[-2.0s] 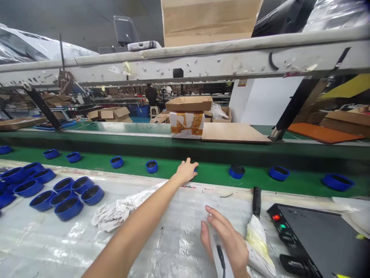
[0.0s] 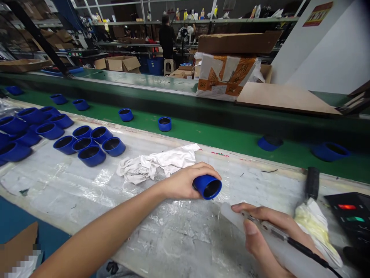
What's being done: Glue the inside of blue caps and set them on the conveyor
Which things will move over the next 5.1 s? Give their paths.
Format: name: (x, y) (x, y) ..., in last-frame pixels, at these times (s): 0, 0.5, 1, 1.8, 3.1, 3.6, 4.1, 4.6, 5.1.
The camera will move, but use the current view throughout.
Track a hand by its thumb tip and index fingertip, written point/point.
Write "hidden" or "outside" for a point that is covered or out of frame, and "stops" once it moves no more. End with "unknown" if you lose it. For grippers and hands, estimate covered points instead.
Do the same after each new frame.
glue dispenser syringe with cable: (272, 242) (260, 242) (259, 240) (271, 236) (285, 235) (288, 233) (341, 228) (352, 228) outside
blue oval cap: (208, 186) (208, 187) (209, 188) (208, 187) (207, 185) (207, 185) (188, 134) (173, 124) (173, 124)
blue oval cap: (270, 142) (270, 142) (270, 142) (270, 142) (270, 142) (270, 142) (270, 142) (270, 142) (212, 140)
left hand: (206, 197)/(222, 184) (202, 196)/(222, 187) (199, 196)/(221, 189) (207, 196)/(222, 186) (211, 198)/(220, 181) (211, 197)/(221, 181) (197, 144)/(187, 128) (213, 125)/(211, 114) (227, 153)/(225, 132)
right hand: (246, 216)/(246, 218) (239, 223)/(240, 225) (241, 224)/(241, 223) (251, 221)/(257, 217) (255, 207)/(255, 210) (255, 206)/(261, 204) (302, 189)/(307, 186) (330, 185)/(313, 181) (360, 194)/(339, 185)

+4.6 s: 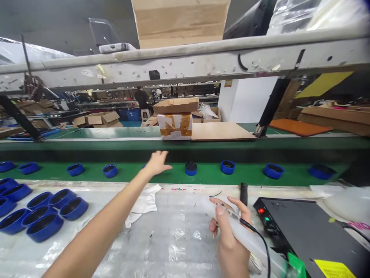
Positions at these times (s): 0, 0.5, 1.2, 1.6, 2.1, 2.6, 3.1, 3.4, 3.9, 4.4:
glue dispenser syringe with cable: (243, 232) (248, 229) (199, 258) (196, 257) (192, 263) (186, 272) (184, 270) (185, 269) (189, 264) (195, 262)
blue oval cap: (191, 168) (172, 180) (160, 225) (162, 225) (163, 226) stops
left hand: (173, 166)/(171, 157) (182, 190)/(180, 171) (163, 238)/(171, 218) (162, 238)/(172, 219) (161, 239)/(173, 221) (158, 239)/(174, 222) (157, 239)/(174, 224) (158, 239)/(173, 223) (161, 239)/(173, 222) (162, 236)/(172, 219)
right hand: (219, 202)/(228, 200) (227, 205)/(236, 199) (184, 239)/(187, 237) (182, 240)/(184, 240) (178, 248)/(180, 248) (175, 259)/(174, 257) (173, 259)/(173, 258) (174, 256)/(177, 254) (179, 253)/(181, 248) (185, 247)/(184, 240)

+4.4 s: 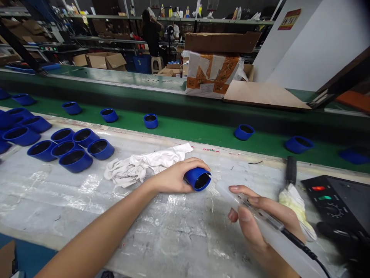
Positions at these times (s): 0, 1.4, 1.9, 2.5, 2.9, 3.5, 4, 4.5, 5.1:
glue dispenser syringe with cable: (266, 226) (270, 220) (288, 202) (303, 187) (317, 196) (291, 211) (265, 225) (264, 223) (257, 229)
blue oval cap: (198, 179) (198, 177) (180, 126) (168, 123) stops
blue oval cap: (244, 131) (244, 131) (244, 131) (244, 131) (216, 166) (196, 175) (200, 181) stops
left hand: (196, 188)/(210, 176) (200, 189)/(209, 172) (188, 133)/(178, 122) (220, 126)/(217, 118) (226, 183)/(221, 154) (193, 189)/(202, 166) (196, 193)/(210, 175) (197, 194)/(211, 177) (197, 196)/(210, 175)
right hand: (238, 206)/(249, 202) (238, 198)/(243, 194) unknown

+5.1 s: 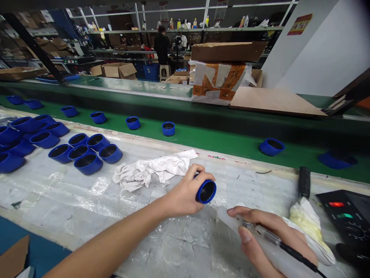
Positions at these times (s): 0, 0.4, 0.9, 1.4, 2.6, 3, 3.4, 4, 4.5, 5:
glue dispenser syringe with cable: (263, 244) (259, 247) (256, 247) (265, 242) (276, 245) (278, 242) (321, 250) (337, 254) outside (296, 254)
blue oval cap: (205, 191) (206, 193) (207, 193) (207, 193) (207, 191) (206, 190) (202, 184) (177, 130) stops
blue oval cap: (272, 147) (272, 147) (272, 147) (272, 147) (272, 147) (272, 147) (272, 147) (272, 147) (235, 150) (211, 184)
left hand: (201, 204)/(215, 183) (202, 205)/(216, 187) (199, 205)/(218, 188) (204, 203)/(218, 188) (201, 203)/(217, 184) (202, 202)/(215, 184) (200, 193)/(211, 175) (208, 138)/(203, 118) (234, 161)/(239, 142) (220, 203)/(222, 176)
right hand: (241, 223)/(240, 223) (238, 228)/(239, 227) (237, 230)/(239, 232) (242, 225)/(246, 220) (242, 213)/(247, 210) (243, 210)/(248, 211) (272, 215)/(284, 205) (303, 223)/(310, 215) (361, 235)/(354, 227) (262, 221)/(268, 222)

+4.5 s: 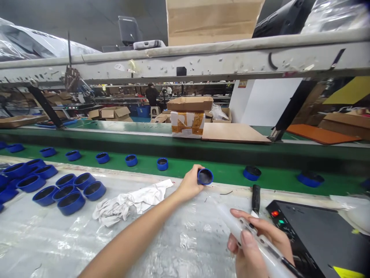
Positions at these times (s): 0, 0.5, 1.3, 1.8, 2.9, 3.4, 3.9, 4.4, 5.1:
glue dispenser syringe with cable: (254, 241) (222, 253) (219, 247) (215, 248) (211, 249) (216, 246) (223, 245) (228, 244) (228, 244)
blue oval cap: (205, 177) (181, 212) (182, 213) (182, 214) (182, 215) (182, 215) (183, 215) (183, 213) (183, 211)
left hand: (204, 187)/(205, 170) (191, 229)/(191, 201) (188, 224)/(192, 205) (188, 225)/(192, 207) (184, 222)/(192, 209) (188, 224)/(192, 209) (187, 224)/(192, 207) (187, 223)/(192, 206) (188, 222)/(189, 202)
right hand: (243, 225)/(246, 222) (205, 232)/(208, 232) (202, 228)/(206, 229) (200, 233)/(203, 233) (197, 236)/(201, 235) (200, 230)/(205, 229) (204, 230)/(209, 226) (208, 227)/(213, 223) (206, 221)/(210, 221)

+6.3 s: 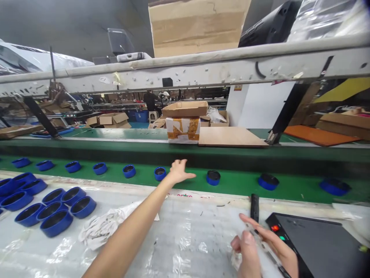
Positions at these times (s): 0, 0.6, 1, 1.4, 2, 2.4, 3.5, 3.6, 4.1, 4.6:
glue dispenser syringe with cable: (261, 251) (235, 263) (214, 271) (208, 272) (205, 274) outside outside outside outside outside
blue oval cap: (213, 177) (191, 214) (164, 224) (164, 227) (164, 229) (165, 228) (164, 232) stops
left hand: (192, 176)/(186, 163) (197, 231)/(199, 203) (175, 237)/(181, 208) (172, 239)/(181, 218) (171, 239)/(181, 220) (170, 239)/(182, 221) (166, 242)/(183, 226) (166, 243)/(184, 227) (168, 241)/(183, 228) (171, 239)/(183, 226)

